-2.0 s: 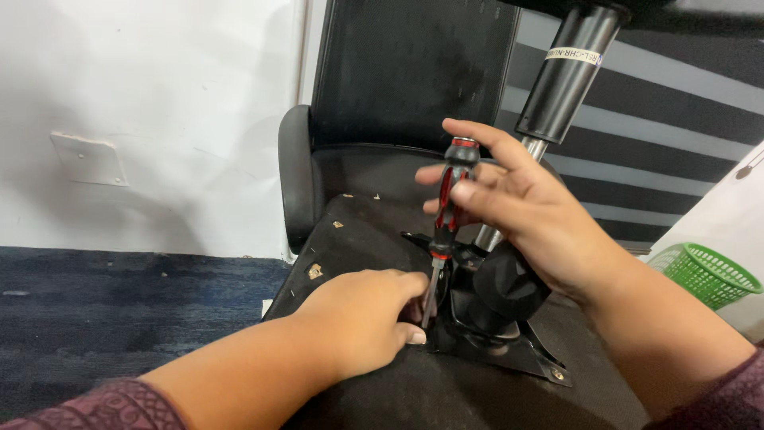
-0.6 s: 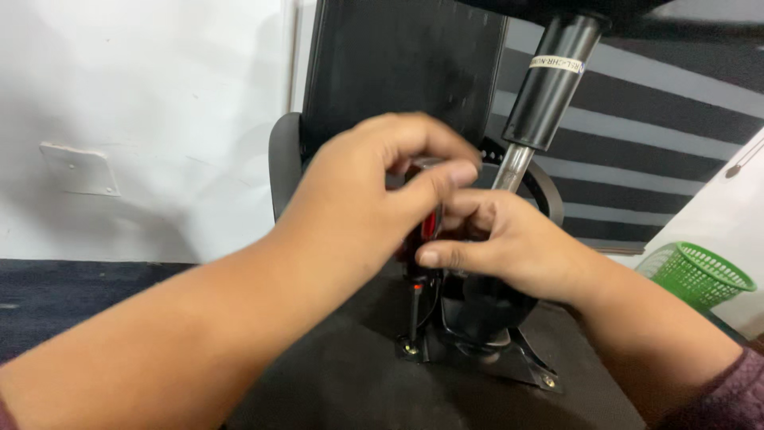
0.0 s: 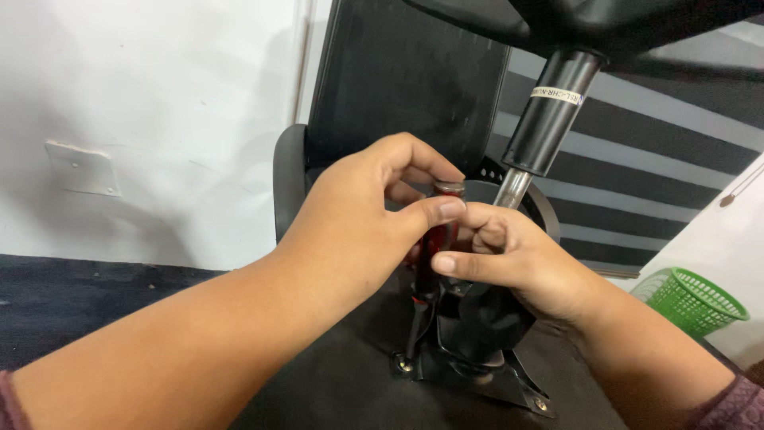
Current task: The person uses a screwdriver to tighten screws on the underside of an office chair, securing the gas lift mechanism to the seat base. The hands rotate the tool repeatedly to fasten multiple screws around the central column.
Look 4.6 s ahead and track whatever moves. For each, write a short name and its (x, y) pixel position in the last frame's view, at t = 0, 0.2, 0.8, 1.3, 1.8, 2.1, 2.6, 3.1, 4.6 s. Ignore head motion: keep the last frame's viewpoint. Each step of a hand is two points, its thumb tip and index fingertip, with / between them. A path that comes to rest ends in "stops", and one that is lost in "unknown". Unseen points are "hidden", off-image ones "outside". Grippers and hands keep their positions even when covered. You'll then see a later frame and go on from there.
red and black screwdriver: (430, 265) (431, 266) (437, 270) (439, 271) (439, 272) (437, 272) (438, 270) (455, 253) (570, 303)
left hand: (447, 202)/(451, 180) (467, 203)/(459, 187) (470, 208)/(470, 183) (470, 231)/(460, 209) (470, 233)/(460, 217) (470, 234)/(467, 224) (467, 254)/(462, 222) (476, 227)/(454, 202) (608, 252)/(602, 216)
right hand: (440, 260)/(416, 242) (437, 268)/(422, 245) (455, 248)/(435, 233) (455, 252)/(428, 229) (489, 390)/(491, 294) (517, 421)/(495, 381) outside/(538, 413) (539, 429)/(528, 407) (517, 405)/(517, 395)

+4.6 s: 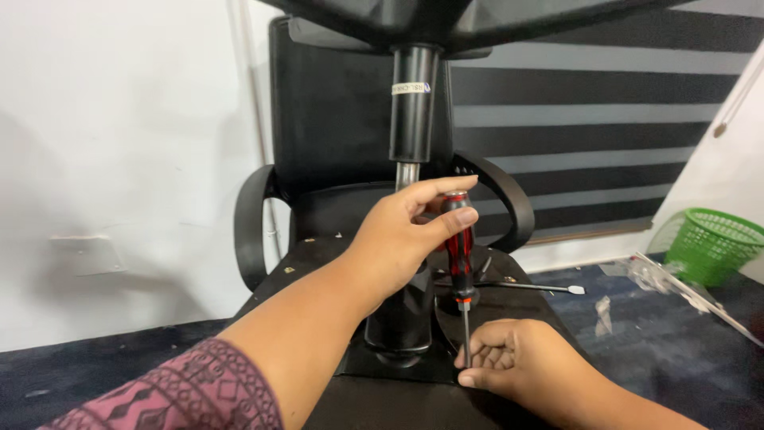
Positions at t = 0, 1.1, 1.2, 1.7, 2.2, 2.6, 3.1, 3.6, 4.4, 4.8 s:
brass-colored screw: hidden hidden hidden hidden (493, 374) (495, 374) (495, 373) (492, 373) (469, 372) (471, 371)
left hand: (474, 217)/(476, 182) (452, 187)/(480, 187) (461, 189)/(483, 188) (484, 208)/(470, 197) (481, 212)/(475, 195) (482, 213)/(470, 196) (461, 197)/(470, 191) (468, 202)/(450, 197) (457, 203)/(440, 201) (440, 207)/(425, 208)
right hand: (459, 380)/(462, 370) (448, 371)/(453, 363) (450, 371)/(453, 364) (454, 373)/(458, 368) (484, 341)/(466, 338) (485, 331)/(467, 331) (485, 334)/(467, 331) (475, 355)/(458, 349) (482, 362)/(471, 362) (478, 364)/(468, 361)

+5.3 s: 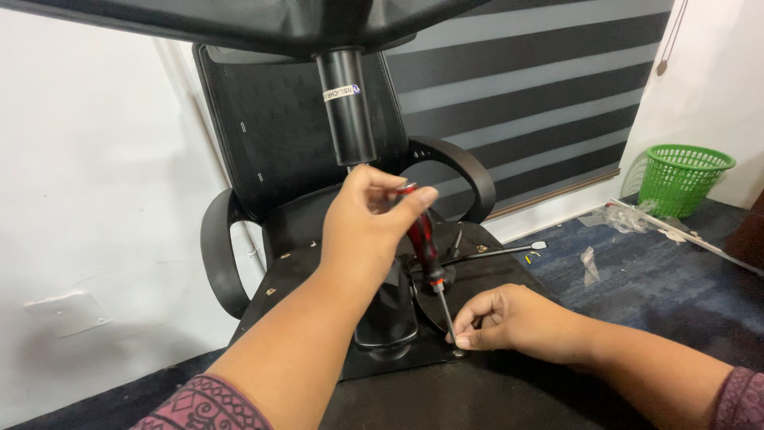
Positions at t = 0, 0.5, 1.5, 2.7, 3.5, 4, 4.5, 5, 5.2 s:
left hand: (432, 194)/(405, 188) (438, 197)/(425, 176) (416, 202)/(405, 193) (438, 199)/(401, 206) (413, 200)/(401, 203) (401, 185)/(425, 217) (395, 185)/(422, 209) (399, 190)/(433, 197) (412, 182)/(442, 196)
right hand: (460, 341)/(457, 344) (447, 333)/(446, 331) (390, 236)/(390, 179) (412, 231)/(418, 201) (416, 224)/(424, 208) (407, 228)/(407, 215) (402, 221)/(410, 201) (414, 219)/(407, 204) (409, 220)/(427, 197)

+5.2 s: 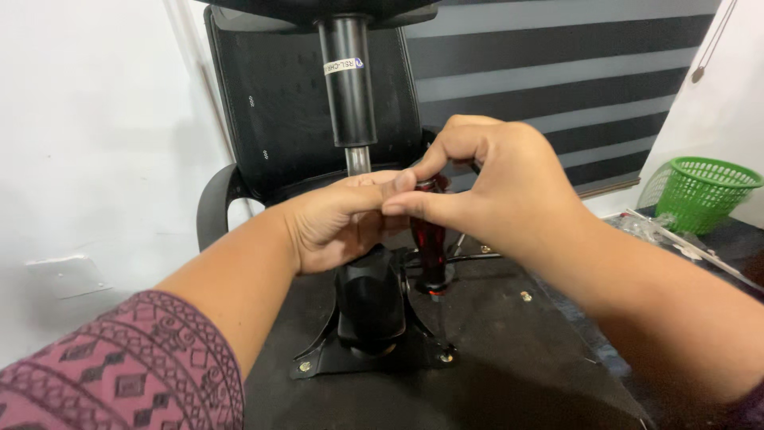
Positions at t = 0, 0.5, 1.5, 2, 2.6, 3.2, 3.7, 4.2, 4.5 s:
left hand: (407, 169)/(443, 188) (423, 178)/(457, 204) (453, 245)/(446, 210) (442, 203)/(445, 201) (464, 222)/(459, 235) (462, 211)/(461, 232) (459, 208)/(464, 224) (465, 220)/(467, 229) (464, 222)/(465, 237)
right hand: (403, 210)/(424, 187) (431, 174)/(430, 175) (427, 185)/(436, 185) (437, 178)/(431, 181) (438, 177)/(446, 179) (437, 182)/(442, 180) (432, 182)/(423, 175) (428, 182)/(428, 180) (421, 189)/(429, 179)

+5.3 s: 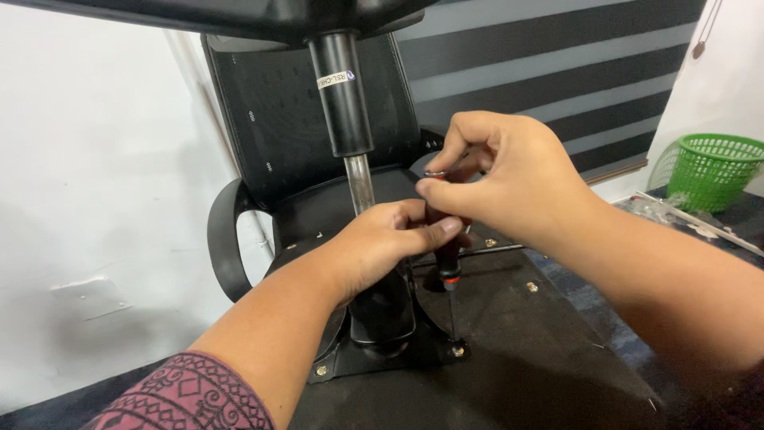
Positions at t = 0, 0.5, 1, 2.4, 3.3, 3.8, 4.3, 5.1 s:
left hand: (457, 221)/(464, 232) (457, 222)/(462, 235) (463, 231)/(464, 237) (464, 241)/(455, 242) (464, 229)/(448, 215) (458, 212)/(459, 217) (469, 235)/(454, 221) (461, 222)/(461, 227)
right hand: (431, 188)/(448, 181) (427, 190)/(411, 172) (411, 195)/(414, 186) (418, 197)/(423, 188) (418, 174)/(418, 164) (426, 179)/(413, 174) (428, 181)/(418, 176) (420, 187)/(418, 174)

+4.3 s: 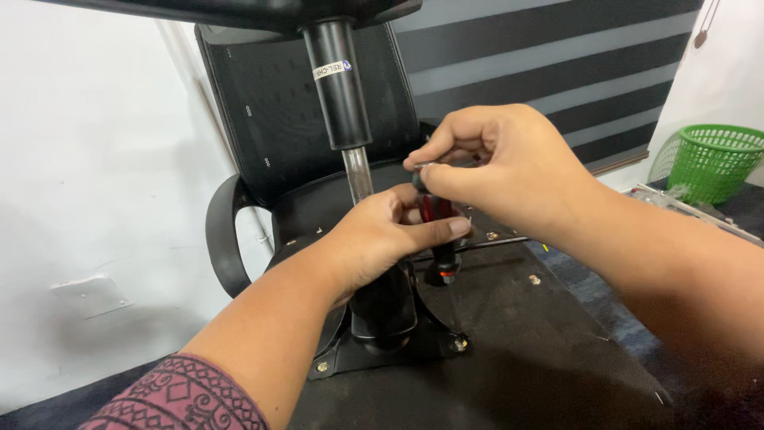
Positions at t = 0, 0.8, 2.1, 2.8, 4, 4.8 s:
left hand: (467, 228)/(452, 214) (458, 215)/(458, 220) (464, 225)/(464, 218) (417, 174)/(450, 200) (449, 212)/(456, 198) (447, 209)/(447, 197)

